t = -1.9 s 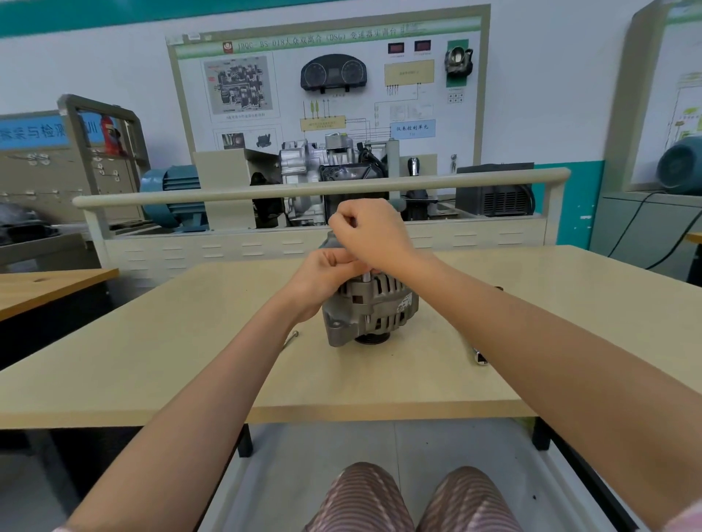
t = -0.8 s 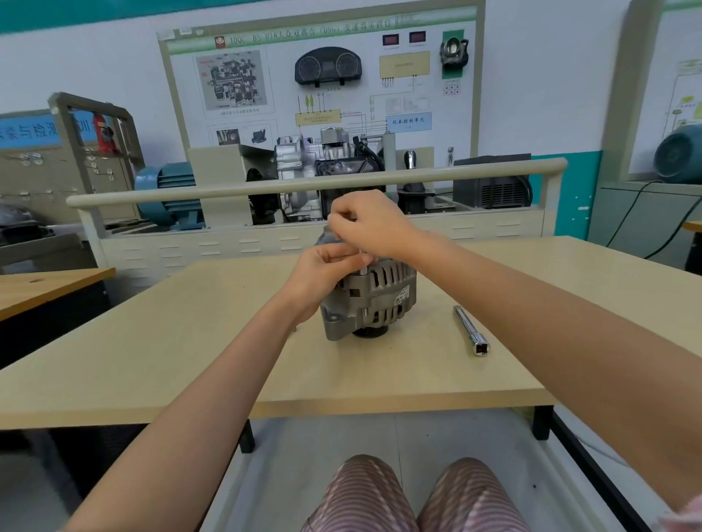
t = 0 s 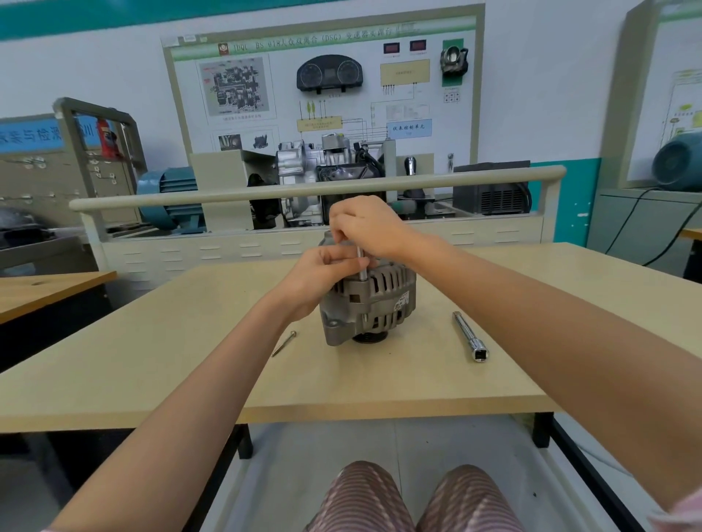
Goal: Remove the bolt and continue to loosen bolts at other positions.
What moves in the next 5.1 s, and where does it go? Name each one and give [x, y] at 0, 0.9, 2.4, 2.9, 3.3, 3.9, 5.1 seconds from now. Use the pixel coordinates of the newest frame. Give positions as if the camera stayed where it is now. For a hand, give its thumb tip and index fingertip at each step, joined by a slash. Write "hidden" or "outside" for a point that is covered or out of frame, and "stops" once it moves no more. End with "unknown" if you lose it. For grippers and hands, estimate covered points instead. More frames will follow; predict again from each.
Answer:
ratchet wrench with green-grey handle and socket extension: [378, 217] [386, 216] [360, 234] [425, 225] [412, 211] [356, 218] [356, 219]
left hand: [366, 263]/[376, 261] [362, 260]/[372, 257] [366, 258]/[380, 260] [359, 269]/[365, 271] [360, 266]/[369, 262] [367, 261]/[374, 255] [368, 263]/[374, 259]
right hand: [336, 221]/[340, 241] [330, 218]/[349, 235] [331, 201]/[345, 233] [350, 219]/[358, 230] [342, 214]/[349, 215] [334, 203]/[350, 229] [324, 210]/[343, 234]

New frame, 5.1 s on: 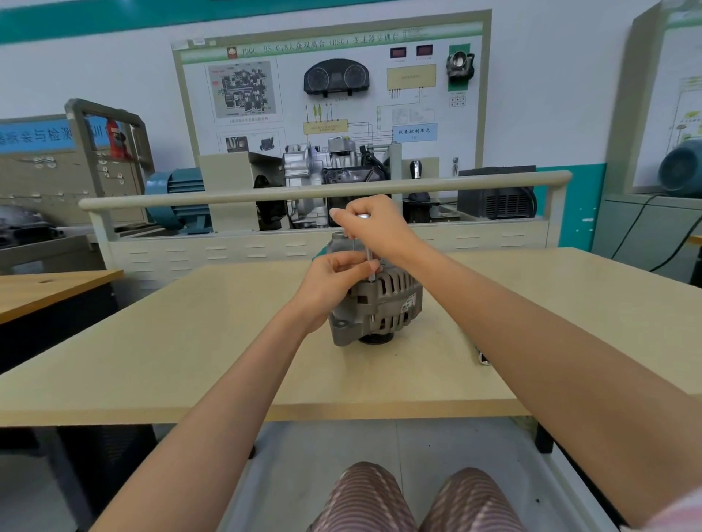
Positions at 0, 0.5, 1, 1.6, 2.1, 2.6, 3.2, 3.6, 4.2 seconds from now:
ratchet wrench with green-grey handle and socket extension: [365, 222] [435, 220] [423, 213] [383, 239] [380, 225] [437, 226] [382, 222] [407, 209] [426, 211]
right hand: [333, 212]/[352, 236] [371, 220]/[368, 211] [352, 220]/[355, 214] [367, 217]/[377, 232] [361, 219]/[375, 233] [376, 228]/[371, 224] [347, 240]/[358, 239] [350, 229]/[358, 231] [368, 223]/[356, 222]

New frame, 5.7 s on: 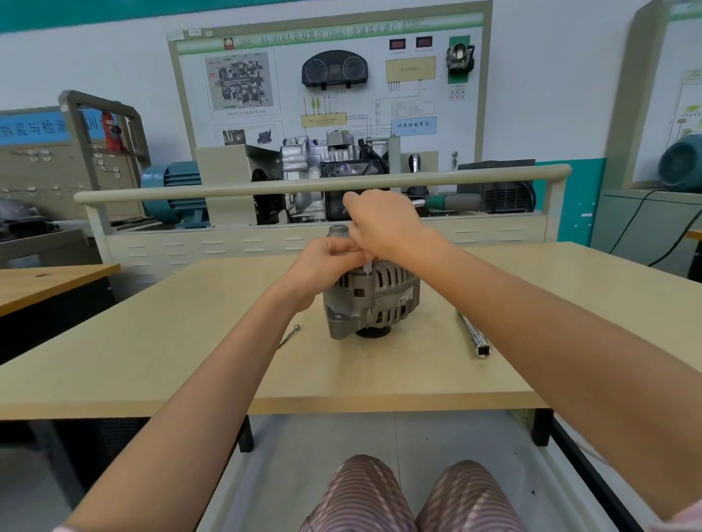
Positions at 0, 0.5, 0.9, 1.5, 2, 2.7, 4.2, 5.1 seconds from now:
ratchet wrench with green-grey handle and socket extension: [420, 203] [388, 209] [420, 209] [365, 212] [424, 205] [376, 207] [427, 216] [424, 211]
left hand: [370, 255]/[379, 251] [373, 257]/[377, 255] [356, 261]/[365, 262] [373, 256]/[380, 251] [368, 258]/[373, 257] [373, 256]/[378, 255] [368, 259]/[377, 259] [364, 257]/[371, 257]
right hand: [354, 212]/[350, 210] [346, 216]/[353, 218] [380, 217]/[359, 221] [333, 192]/[362, 219] [375, 213]/[361, 223] [330, 204]/[355, 223] [386, 217]/[367, 222] [385, 216]/[366, 223]

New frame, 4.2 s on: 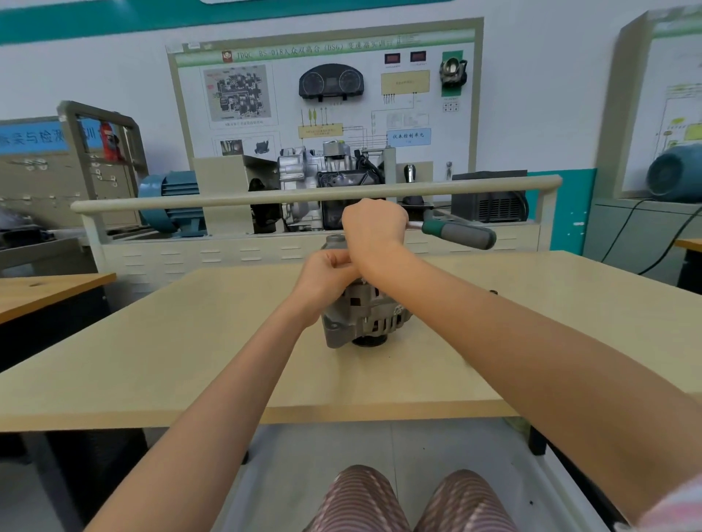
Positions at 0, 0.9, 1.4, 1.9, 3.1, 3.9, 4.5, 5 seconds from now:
ratchet wrench with green-grey handle and socket extension: [422, 226] [419, 222] [388, 219] [425, 223] [425, 217] [371, 219] [365, 219] [417, 209]
right hand: [382, 227]/[364, 232] [381, 226]/[363, 233] [337, 226]/[358, 233] [374, 226]/[363, 232] [346, 203]/[364, 200] [346, 205]/[366, 229] [341, 210]/[362, 229] [352, 207]/[361, 226]

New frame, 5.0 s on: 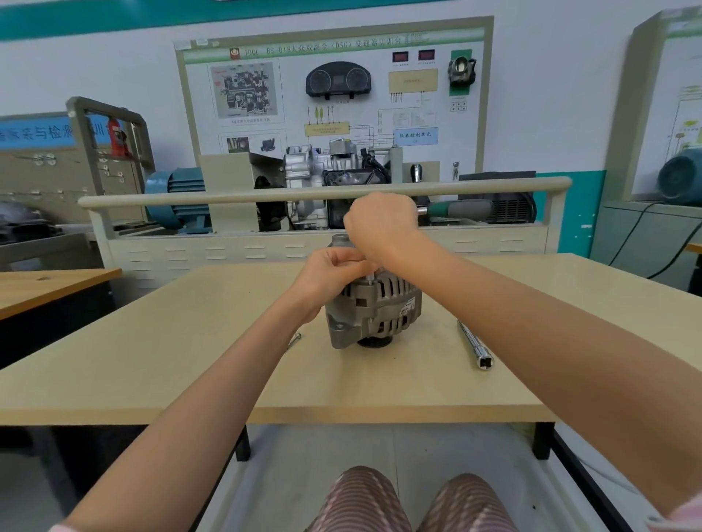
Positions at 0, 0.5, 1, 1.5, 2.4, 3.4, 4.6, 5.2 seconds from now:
ratchet wrench with green-grey handle and socket extension: [426, 210] [375, 215] [415, 204] [361, 197] [378, 216] [372, 217] [368, 220] [429, 216]
right hand: [359, 206]/[368, 225] [343, 208]/[360, 229] [357, 211]/[361, 228] [314, 213]/[338, 238] [351, 208]/[368, 229] [341, 220]/[358, 232] [337, 213]/[358, 238] [368, 216]/[369, 220]

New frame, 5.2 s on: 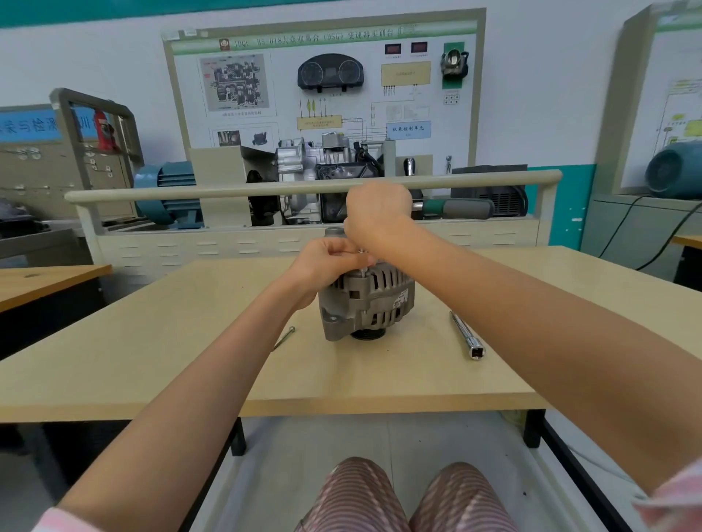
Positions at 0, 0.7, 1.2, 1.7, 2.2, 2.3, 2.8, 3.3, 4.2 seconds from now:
ratchet wrench with green-grey handle and socket extension: [421, 207] [424, 207] [402, 194] [407, 204] [366, 208] [364, 209] [419, 202] [365, 209] [362, 210]
right hand: [361, 209]/[362, 212] [364, 208]/[364, 215] [332, 208]/[346, 218] [352, 204]/[364, 217] [338, 209]/[358, 221] [338, 210]/[358, 224] [354, 204]/[361, 214] [336, 211]/[360, 219] [335, 213]/[359, 221]

